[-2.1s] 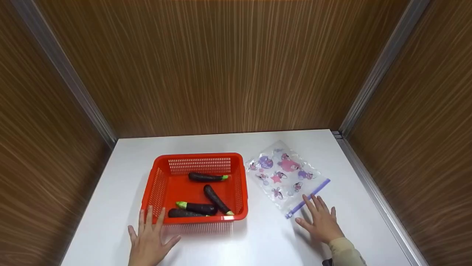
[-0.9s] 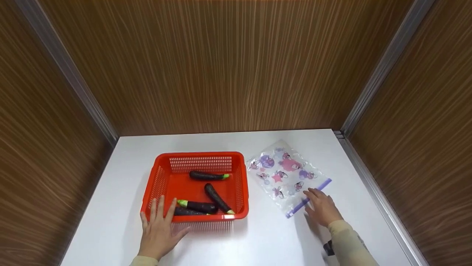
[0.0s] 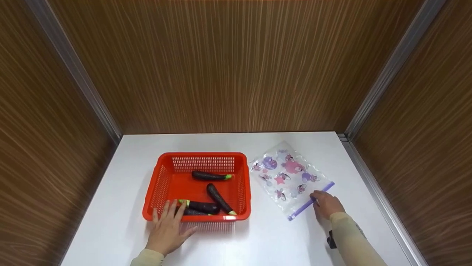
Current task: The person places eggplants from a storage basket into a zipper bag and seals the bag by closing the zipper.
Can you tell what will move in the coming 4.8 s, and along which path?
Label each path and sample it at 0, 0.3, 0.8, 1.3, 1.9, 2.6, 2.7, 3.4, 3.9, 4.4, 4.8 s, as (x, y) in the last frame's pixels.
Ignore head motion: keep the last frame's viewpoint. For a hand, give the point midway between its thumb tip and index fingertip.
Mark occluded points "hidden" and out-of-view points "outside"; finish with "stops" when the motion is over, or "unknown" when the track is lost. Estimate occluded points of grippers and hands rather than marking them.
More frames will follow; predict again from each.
clear zipper bag with cartoon print and purple zip: (289, 180) (289, 179) (290, 179) (296, 176) (302, 178) stops
left hand: (196, 213) (198, 212) (203, 200) (208, 191) (212, 183) (223, 175) (223, 176) (226, 188) (224, 190) (217, 192) (214, 192)

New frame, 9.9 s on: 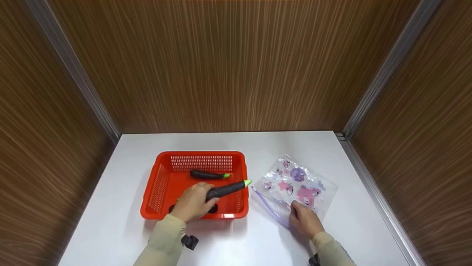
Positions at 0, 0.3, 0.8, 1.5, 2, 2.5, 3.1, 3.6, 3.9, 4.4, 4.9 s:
clear zipper bag with cartoon print and purple zip: (294, 191) (295, 189) (295, 189) (295, 189) (294, 189) (291, 190) (289, 191) (287, 192) stops
slender dark eggplant with green stem: (226, 190) (230, 192) (243, 201) (253, 206) (261, 209) (272, 213) (280, 214) (284, 214) (285, 212) (285, 211) (283, 207)
left hand: (222, 192) (228, 195) (242, 204) (253, 208) (262, 210) (270, 214) (277, 212) (280, 212) (283, 211) stops
right hand: (296, 212) (297, 208) (298, 205) (296, 202) stops

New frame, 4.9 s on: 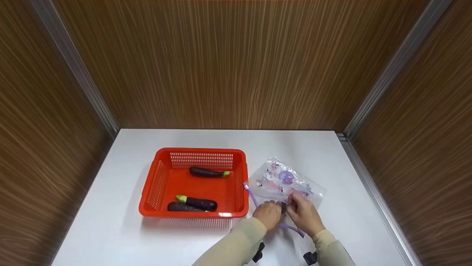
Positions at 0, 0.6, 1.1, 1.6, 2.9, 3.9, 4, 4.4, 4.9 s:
slender dark eggplant with green stem: (283, 207) (279, 197) (275, 192) (276, 191) (279, 196) stops
left hand: (284, 209) (278, 203) (273, 195) (275, 196) (285, 213) (246, 187) (236, 185) (213, 181) (198, 178)

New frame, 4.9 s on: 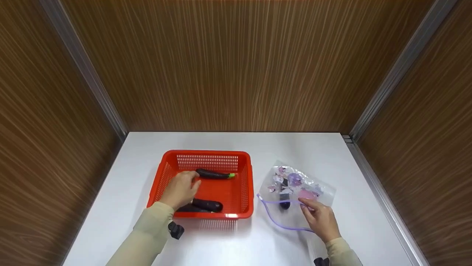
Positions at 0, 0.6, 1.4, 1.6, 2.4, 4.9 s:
plump dark eggplant with green stem: (203, 204) (203, 204) (203, 204) (203, 204) (206, 201) (203, 185)
left hand: (205, 178) (200, 175) (197, 172) (199, 175) (207, 194) (202, 191)

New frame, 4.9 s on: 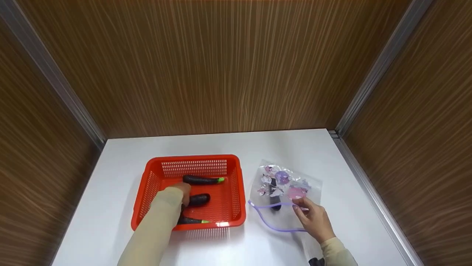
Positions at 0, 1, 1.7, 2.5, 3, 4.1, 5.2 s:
plump dark eggplant with green stem: (191, 201) (185, 176) (194, 177) (207, 181) (218, 188) (261, 208) (290, 219)
left hand: (191, 200) (187, 180) (195, 181) (205, 184) (216, 189) (256, 209) (286, 222)

